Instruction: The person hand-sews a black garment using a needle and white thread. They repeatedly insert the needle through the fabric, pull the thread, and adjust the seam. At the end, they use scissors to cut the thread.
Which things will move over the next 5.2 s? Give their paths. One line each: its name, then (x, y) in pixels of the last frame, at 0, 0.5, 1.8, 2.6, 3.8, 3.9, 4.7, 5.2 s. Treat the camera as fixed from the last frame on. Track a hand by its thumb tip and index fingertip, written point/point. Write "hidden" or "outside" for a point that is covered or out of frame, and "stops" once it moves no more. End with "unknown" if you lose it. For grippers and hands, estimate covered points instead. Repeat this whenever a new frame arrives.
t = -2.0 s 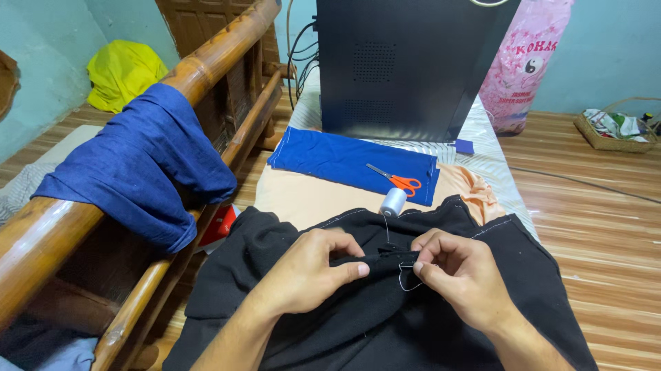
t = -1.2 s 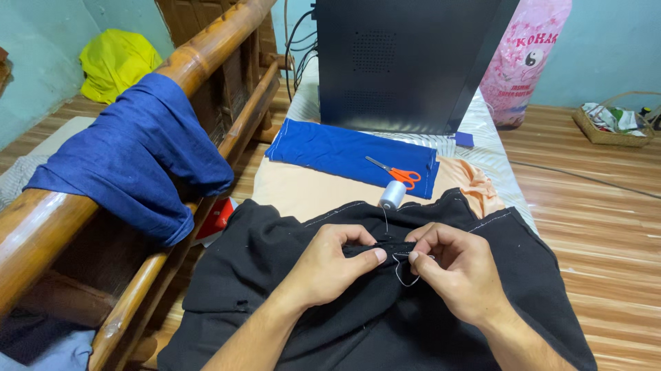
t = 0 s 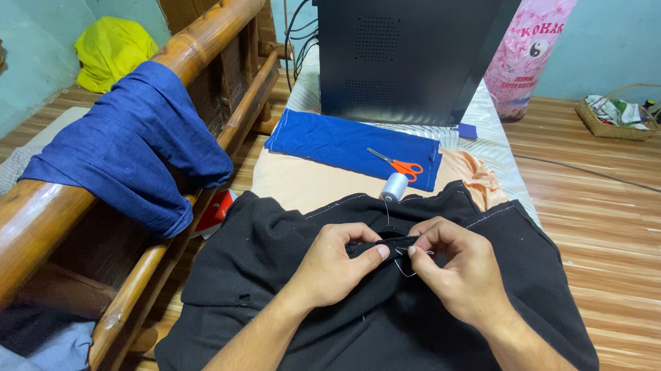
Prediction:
black garment: (382, 299) (382, 299) (381, 302) (379, 304) (379, 302) (378, 302) (375, 303) (346, 306)
needle with white thread: (404, 249) (405, 249) (400, 255) (398, 261) (393, 240) (389, 240) (379, 247) (363, 272)
left hand: (386, 251)/(381, 251) (385, 250)/(381, 250) (389, 254)/(390, 254) (390, 262)/(390, 264) (378, 243)/(382, 242) (378, 242)/(383, 241) (381, 248)/(382, 254) (379, 246)/(378, 253)
right hand: (413, 252)/(416, 254) (415, 252)/(417, 254) (407, 252)/(408, 256) (404, 258)/(405, 267) (416, 239)/(411, 222) (410, 246)/(411, 233) (386, 259)/(386, 248) (361, 306)/(360, 296)

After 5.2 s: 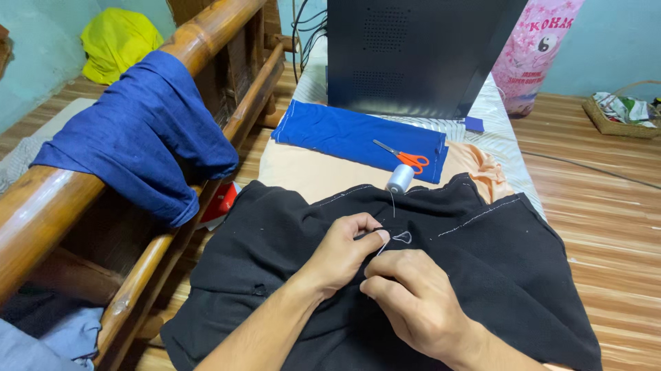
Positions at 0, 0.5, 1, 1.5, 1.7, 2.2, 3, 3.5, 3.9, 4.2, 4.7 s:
black garment: (353, 294) (348, 293) (380, 292) stops
needle with white thread: (373, 260) (371, 269) (417, 269) (432, 267) (430, 263) (415, 242) (406, 241) (405, 241) (403, 239) (404, 239) (405, 246)
left hand: (387, 236)/(385, 242) (383, 233)/(382, 239) (375, 226)/(376, 230) (371, 224)/(375, 226) (370, 222)/(373, 224) (381, 236)/(383, 235) (387, 242)/(385, 246) (387, 239)/(384, 242) (391, 239)/(386, 240) (392, 238)/(386, 237) (391, 243)/(391, 244)
right hand: (370, 293)/(369, 282) (364, 311)/(368, 306) (455, 268)/(455, 256) (452, 254)/(445, 240) (448, 252)/(439, 237) (434, 242)/(429, 244) (416, 245)/(420, 246) (416, 244)/(419, 245) (412, 241)/(422, 243) (412, 239)/(416, 242) (415, 248)/(418, 249)

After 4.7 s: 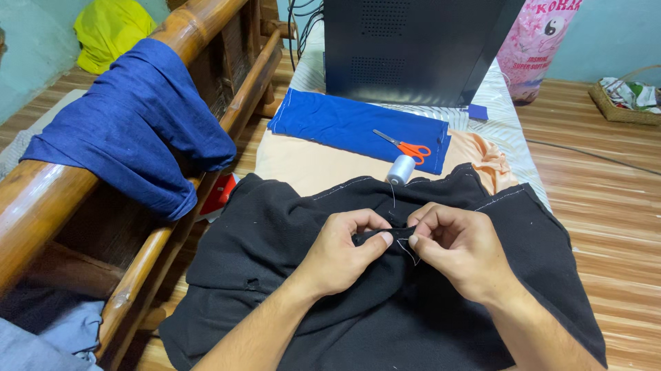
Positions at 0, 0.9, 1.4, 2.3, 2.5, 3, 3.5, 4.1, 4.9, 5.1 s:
black garment: (382, 289) (383, 289) (383, 289) (383, 289) (383, 288) (382, 288) (384, 288) (382, 288) (382, 246) (382, 252)
needle with white thread: (404, 240) (408, 241) (404, 237) (406, 242) (406, 244) (404, 241) (409, 229) (391, 227) (353, 278) (350, 287)
left hand: (389, 237)/(390, 238) (394, 241)/(395, 242) (391, 235)/(389, 234) (392, 240)/(396, 241) (393, 242)/(400, 244) (392, 240)/(397, 240) (386, 231)/(391, 229) (385, 230)/(387, 233) (376, 220)/(377, 224) (375, 219)/(378, 224)
right hand: (414, 242)/(417, 243) (417, 239)/(420, 240) (415, 237)/(416, 239) (416, 242)/(417, 243) (417, 240)/(417, 243) (415, 241)/(413, 241) (423, 229)/(418, 209) (394, 239)/(397, 229) (353, 315)/(353, 301) (349, 325)/(353, 313)

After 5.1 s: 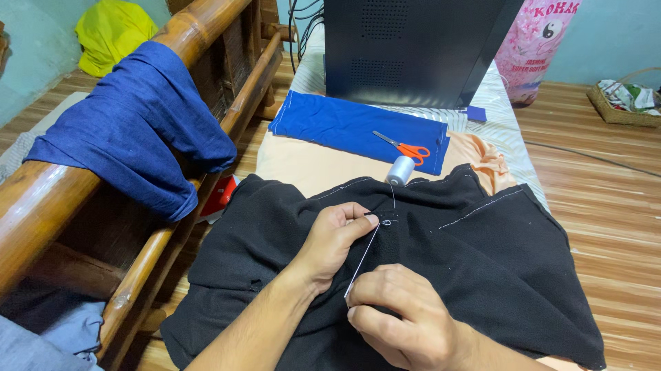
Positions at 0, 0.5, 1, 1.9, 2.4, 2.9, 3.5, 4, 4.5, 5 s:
black garment: (382, 251) (382, 258) (383, 288) (384, 288) stops
needle with white thread: (350, 284) (349, 297) (411, 227) (410, 230) (410, 239) (410, 235) (406, 231) (401, 227) stops
left hand: (376, 219)/(378, 223) (377, 219)/(377, 223) (379, 225)/(384, 225) (379, 247)/(382, 234) (372, 257)/(364, 239) (369, 234)/(360, 230) (384, 233)/(377, 232) (385, 230)/(378, 231) (386, 231)/(377, 233) (386, 229)/(380, 225)
right hand: (349, 322)/(353, 310) (354, 331)/(361, 326) (425, 234)/(419, 228) (422, 225)/(421, 231) (423, 239)/(421, 239) (422, 235)/(420, 233) (417, 229)/(417, 231) (413, 228)/(412, 229) (410, 227)/(413, 230) (406, 228)/(416, 230)

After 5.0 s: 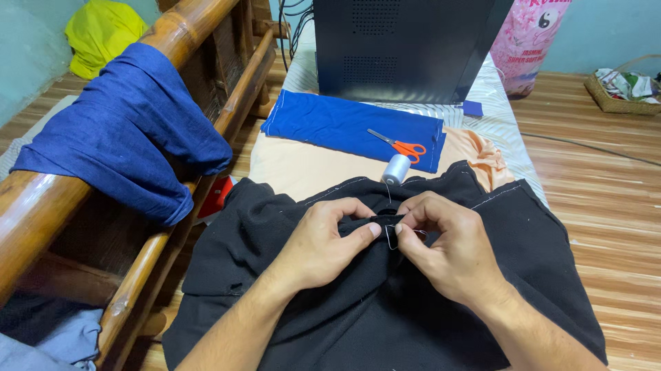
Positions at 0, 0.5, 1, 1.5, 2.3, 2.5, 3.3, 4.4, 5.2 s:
black garment: (382, 286) (382, 287) (381, 288) (380, 288) (379, 287) (378, 287) (378, 286) (379, 243) (375, 250)
needle with white thread: (391, 228) (393, 230) (394, 237) (394, 238) (394, 241) (394, 232) (397, 226) (344, 267) (344, 274)
left hand: (378, 229)/(372, 225) (378, 230)/(375, 225) (381, 239)/(382, 239) (381, 239)/(386, 239) (382, 243)/(386, 241) (380, 236)/(384, 235) (378, 231)/(381, 232) (370, 222)/(370, 228) (365, 221)/(365, 226)
right hand: (399, 227)/(409, 229) (401, 229)/(403, 232) (404, 230)/(402, 233) (404, 231)/(400, 233) (400, 234)/(398, 238) (406, 228)/(404, 231) (414, 222)/(401, 203) (343, 312)/(334, 297) (350, 318)/(355, 320)

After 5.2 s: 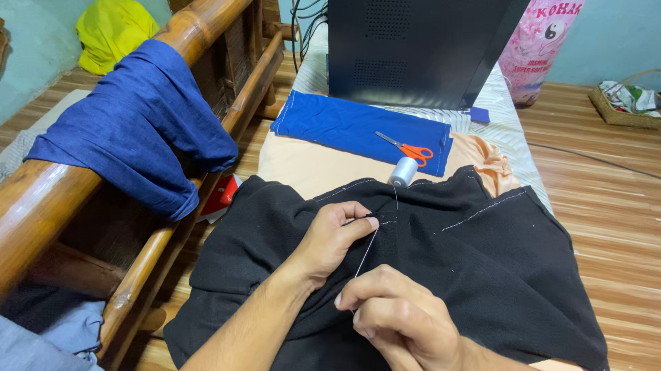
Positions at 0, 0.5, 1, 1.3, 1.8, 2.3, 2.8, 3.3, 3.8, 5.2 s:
black garment: (384, 253) (385, 291) stops
needle with white thread: (356, 274) (404, 227) (409, 242) (407, 239) (407, 239) (406, 235) (403, 235) (403, 242) stops
left hand: (375, 224)/(375, 228) (381, 228)/(385, 227) (389, 247)/(387, 244) (386, 245)/(381, 244) (388, 247)/(380, 243) (388, 243)/(380, 242) (386, 240)/(380, 238) (387, 241)/(387, 238) (391, 246)/(395, 246) (390, 245)/(396, 244)
right hand: (361, 318)/(367, 320) (419, 234)/(415, 232) (420, 243)/(418, 241) (419, 243)/(420, 241) (417, 240)/(419, 241) (414, 237)/(423, 238) (410, 237)/(414, 239) (413, 243)/(414, 244) (413, 241)/(413, 245) (411, 243)/(407, 244)

